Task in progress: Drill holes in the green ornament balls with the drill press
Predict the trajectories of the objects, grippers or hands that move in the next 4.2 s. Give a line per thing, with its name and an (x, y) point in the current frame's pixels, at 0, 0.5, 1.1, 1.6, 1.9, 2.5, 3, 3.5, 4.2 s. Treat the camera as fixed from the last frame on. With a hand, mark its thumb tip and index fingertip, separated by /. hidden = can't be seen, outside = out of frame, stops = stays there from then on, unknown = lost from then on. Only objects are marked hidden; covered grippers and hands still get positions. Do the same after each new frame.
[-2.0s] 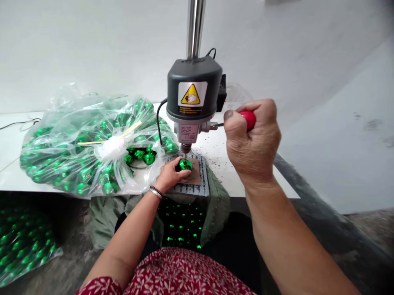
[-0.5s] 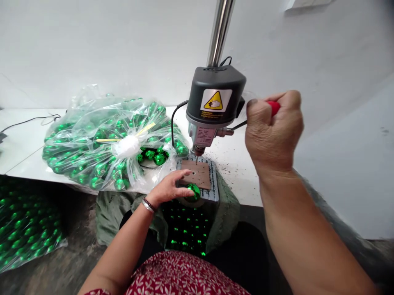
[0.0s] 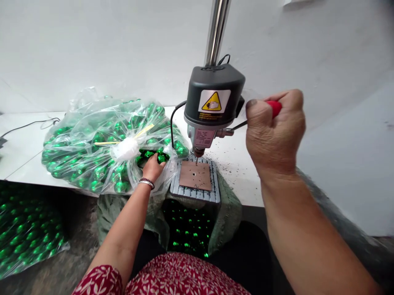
drill press lever with red knob: (273, 108) (271, 109) (265, 88) (265, 88) (267, 88) (271, 102) (264, 145) (254, 161) (270, 102)
shiny green ornament ball: (162, 158) (161, 161) (185, 169) (190, 170) (191, 170) (194, 171) (196, 171) (195, 171) (193, 181)
left hand: (163, 163)/(158, 155) (163, 160)/(160, 150) (189, 174)/(186, 162) (189, 178)/(193, 163) (194, 174)/(192, 160) (198, 178)/(196, 165) (198, 178)/(196, 165) (199, 178)/(197, 167) (195, 191)/(194, 171)
right hand: (250, 102)/(259, 109) (250, 102)/(259, 109) (248, 81)/(262, 92) (247, 81)/(256, 92) (248, 81)/(263, 92) (248, 94)/(263, 103) (248, 133)/(253, 140) (241, 151)/(245, 152) (251, 92)/(262, 103)

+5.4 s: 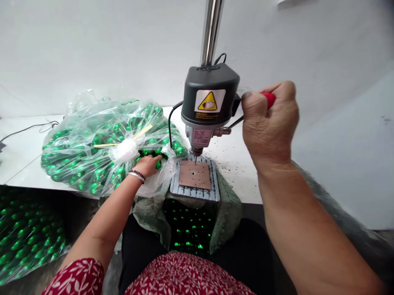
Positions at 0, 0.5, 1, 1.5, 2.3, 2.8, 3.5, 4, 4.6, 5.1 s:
drill press lever with red knob: (267, 100) (266, 101) (264, 100) (265, 101) (261, 142) (251, 162) (267, 103) (268, 104) (267, 104) (265, 102)
shiny green ornament ball: (158, 163) (180, 166) (188, 167) (193, 170) (194, 171) (195, 171) (194, 180) hidden hidden hidden
shiny green ornament ball: hidden (143, 163) (143, 163) (143, 163) (143, 163) (143, 163) (143, 163) (156, 165) (180, 169) (189, 167)
left hand: (154, 169)/(159, 159) (181, 167)/(177, 159) (192, 167)/(187, 160) (196, 176)/(192, 163) (197, 176)/(193, 164) (198, 177)/(193, 165) (195, 190)/(194, 173) (144, 165)/(144, 159) (179, 167)/(179, 162) (193, 170)/(187, 159)
right hand: (248, 93)/(255, 103) (244, 93)/(255, 102) (241, 91)/(256, 100) (241, 93)/(255, 101) (247, 130)/(250, 137) (235, 153)/(242, 154) (244, 97)/(256, 104) (247, 98)/(256, 104) (244, 96)/(254, 104) (244, 92)/(253, 103)

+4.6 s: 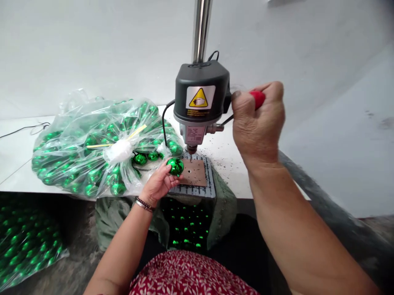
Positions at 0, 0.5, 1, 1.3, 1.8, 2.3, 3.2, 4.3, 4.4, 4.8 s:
drill press lever with red knob: (257, 99) (255, 98) (255, 99) (258, 112) (250, 140) (245, 153) (259, 101) (257, 102) stops
shiny green ornament ball: (175, 167) (185, 165) (190, 168) (190, 168) (190, 169) (190, 169) (185, 203) hidden hidden hidden
shiny green ornament ball: hidden hidden hidden hidden hidden hidden hidden (175, 167) (176, 166) (183, 166)
left hand: (175, 165)/(174, 160) (189, 167)/(182, 157) (192, 175)/(188, 160) (193, 175)/(189, 160) (194, 175)/(190, 162) (194, 176)/(190, 161) (167, 174)/(168, 165) (181, 171)/(177, 160) (181, 168)/(177, 158) (187, 171)/(181, 160)
right hand: (234, 92)/(244, 100) (235, 87)/(244, 98) (233, 88)/(244, 98) (237, 103)/(246, 111) (237, 131)/(240, 136) (233, 144)/(234, 147) (238, 97)/(246, 103) (235, 95)/(246, 102) stops

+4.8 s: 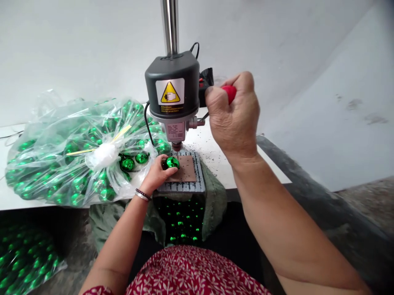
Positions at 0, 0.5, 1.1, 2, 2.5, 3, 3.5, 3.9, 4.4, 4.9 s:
drill press lever with red knob: (228, 93) (229, 94) (230, 125) (220, 154) (231, 101) (231, 102) (231, 103) (229, 106) stops
shiny green ornament ball: (172, 164) (178, 164) (180, 165) (180, 165) (177, 170) hidden hidden hidden hidden hidden
shiny green ornament ball: hidden hidden hidden hidden hidden hidden (139, 164) (145, 165) (170, 163) (178, 165)
left hand: (176, 168)/(170, 158) (182, 172)/(180, 156) (184, 172)/(180, 156) (184, 172)/(182, 160) (181, 181)/(181, 162) (133, 166)/(131, 158) (142, 165)/(137, 164) (148, 168)/(147, 158) (175, 166)/(173, 160) (181, 171)/(177, 156)
right hand: (208, 87)/(221, 94) (209, 85)/(221, 94) (214, 119)/(221, 123) (208, 148)/(209, 149) (211, 97)/(217, 104) (212, 99)/(218, 103) (210, 98)/(217, 102) (209, 100)/(217, 105) (209, 97)/(214, 105) (210, 95)/(213, 104)

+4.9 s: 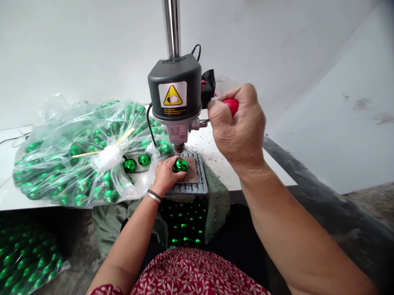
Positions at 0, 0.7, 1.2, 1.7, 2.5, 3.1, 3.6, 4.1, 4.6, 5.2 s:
drill press lever with red knob: (231, 107) (231, 130) (226, 150) (232, 103) (235, 104) (234, 104) (232, 103) (230, 103) (232, 105) (231, 130)
shiny green ornament ball: (144, 160) (144, 160) (144, 160) (144, 160) (149, 160) (146, 164) (170, 165) (176, 166) (182, 167) (182, 167)
left hand: (183, 173)/(179, 158) (186, 174)/(181, 160) (186, 175)/(181, 160) (184, 178)/(182, 163) (150, 163)/(147, 156) (144, 170)/(147, 161) (173, 167)/(169, 161) unknown
right hand: (213, 97)/(216, 107) (214, 123)/(220, 127) (212, 141)/(217, 144) (210, 103)/(221, 111) (213, 99)/(221, 104) (211, 100)/(222, 106) (210, 97)/(220, 104) (210, 93)/(217, 104) (211, 99)/(219, 106) (213, 124)/(220, 128)

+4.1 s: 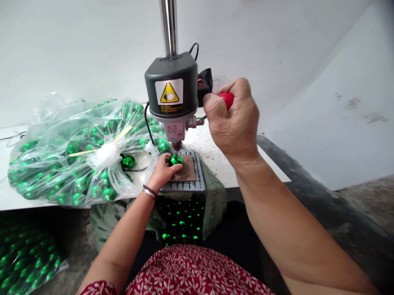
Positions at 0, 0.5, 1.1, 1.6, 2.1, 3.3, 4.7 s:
drill press lever with red knob: (226, 101) (227, 102) (227, 127) (221, 147) (228, 100) (229, 88) (227, 89)
shiny green ornament ball: (128, 162) (128, 162) (128, 162) (128, 162) (128, 162) (130, 162) (175, 165)
right hand: (207, 90)/(213, 101) (207, 96)/(215, 103) (210, 121)/(216, 125) (208, 138)/(212, 140) (207, 100)/(215, 109) (210, 84)/(217, 95) (203, 85)/(218, 92)

